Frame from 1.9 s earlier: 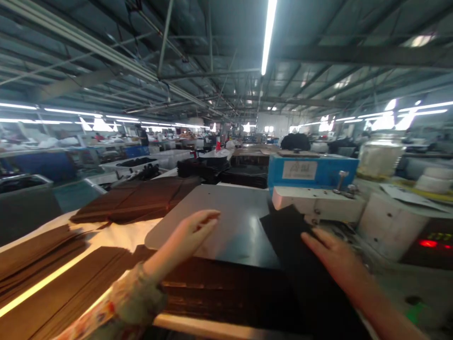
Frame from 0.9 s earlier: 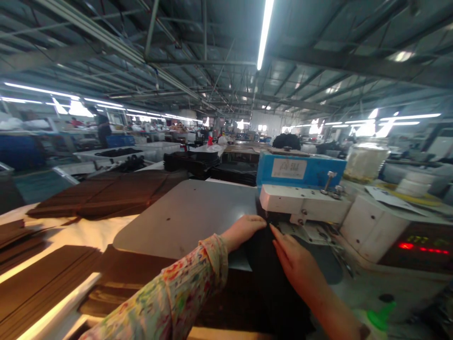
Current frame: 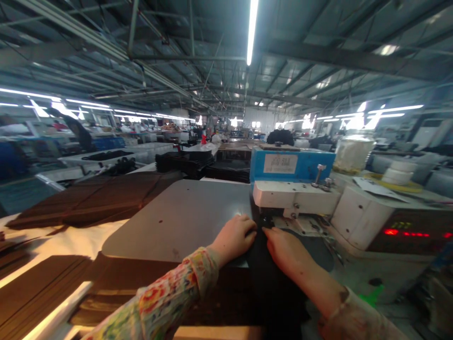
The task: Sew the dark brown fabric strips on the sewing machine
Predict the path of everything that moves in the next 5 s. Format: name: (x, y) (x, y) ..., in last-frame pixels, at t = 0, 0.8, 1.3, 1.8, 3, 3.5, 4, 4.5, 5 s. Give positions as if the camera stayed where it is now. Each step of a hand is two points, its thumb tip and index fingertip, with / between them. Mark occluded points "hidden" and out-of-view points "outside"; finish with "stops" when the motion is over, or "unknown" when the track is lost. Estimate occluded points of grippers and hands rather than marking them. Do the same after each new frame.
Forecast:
dark brown fabric strip: (275, 281) (280, 276) (277, 275) (274, 268) (268, 261) (268, 256) (267, 252) (265, 246) (262, 232)
left hand: (257, 232)/(258, 231) (265, 238)/(263, 226) stops
right hand: (271, 236)/(262, 232) (269, 224)/(264, 222) (267, 223)/(264, 220) (268, 224)/(264, 221) stops

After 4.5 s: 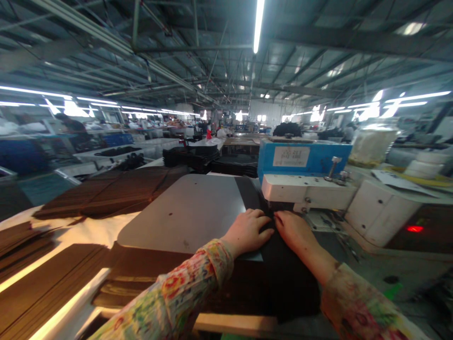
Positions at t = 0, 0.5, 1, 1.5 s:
dark brown fabric strip: (274, 240) (271, 226) (256, 203) (249, 194)
left hand: (275, 232)/(273, 222) (274, 232)/(273, 222) (274, 232)/(274, 223) (264, 223)/(270, 219)

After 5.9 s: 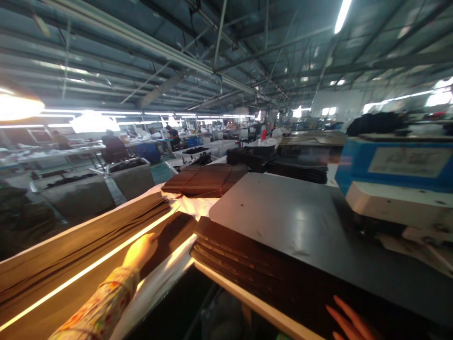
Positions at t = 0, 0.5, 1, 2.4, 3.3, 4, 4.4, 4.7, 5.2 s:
dark brown fabric strip: (297, 279) hidden hidden (345, 295) (358, 308) (369, 311) (366, 308) (364, 304) (362, 300)

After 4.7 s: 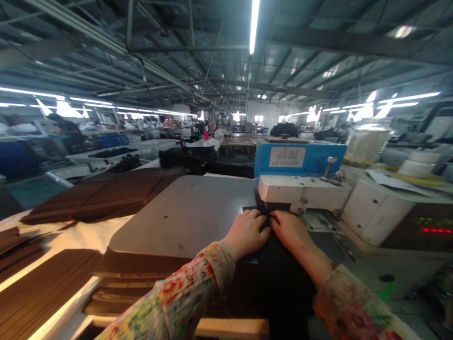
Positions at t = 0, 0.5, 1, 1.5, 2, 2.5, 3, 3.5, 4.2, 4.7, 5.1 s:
dark brown fabric strip: (283, 268) (282, 266) (280, 262) (278, 257) (277, 253) (275, 248) (273, 243) (271, 236) (252, 203) (248, 194) (244, 190)
left hand: (270, 229)/(269, 221) (271, 230)/(270, 222) (270, 230)/(269, 222) (270, 230)/(269, 223) (269, 230)/(269, 223) (269, 230)/(269, 223) (270, 230)/(268, 223) (269, 230)/(268, 224) (272, 232)/(269, 224) (259, 219)/(264, 217) (252, 208)/(257, 207)

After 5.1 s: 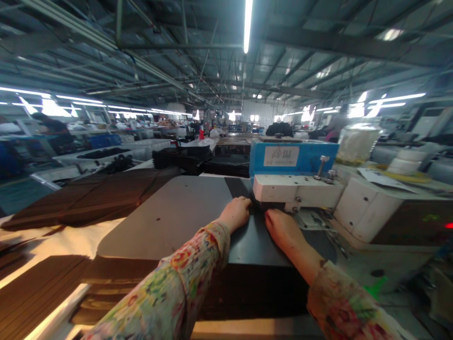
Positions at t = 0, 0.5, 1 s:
left hand: (247, 208)/(253, 207) (240, 207)/(235, 208) (232, 210)/(235, 214)
right hand: (269, 216)/(266, 219) (269, 230)/(261, 227) (268, 227)/(261, 229)

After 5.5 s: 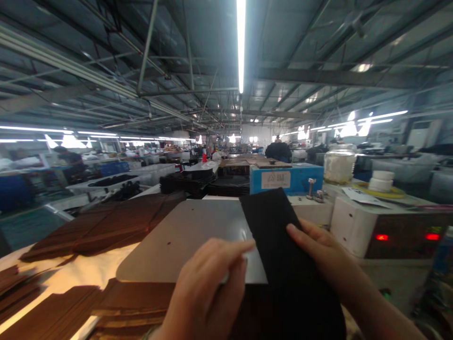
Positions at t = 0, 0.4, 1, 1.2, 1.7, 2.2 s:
dark brown fabric strip: (290, 264) (273, 279) (272, 283) (270, 285) (269, 292) (279, 296)
right hand: (284, 231)/(269, 226) (266, 251)/(263, 252) (266, 246)/(261, 233) (269, 250)/(260, 235) (275, 257)/(260, 242) (274, 251)/(264, 247)

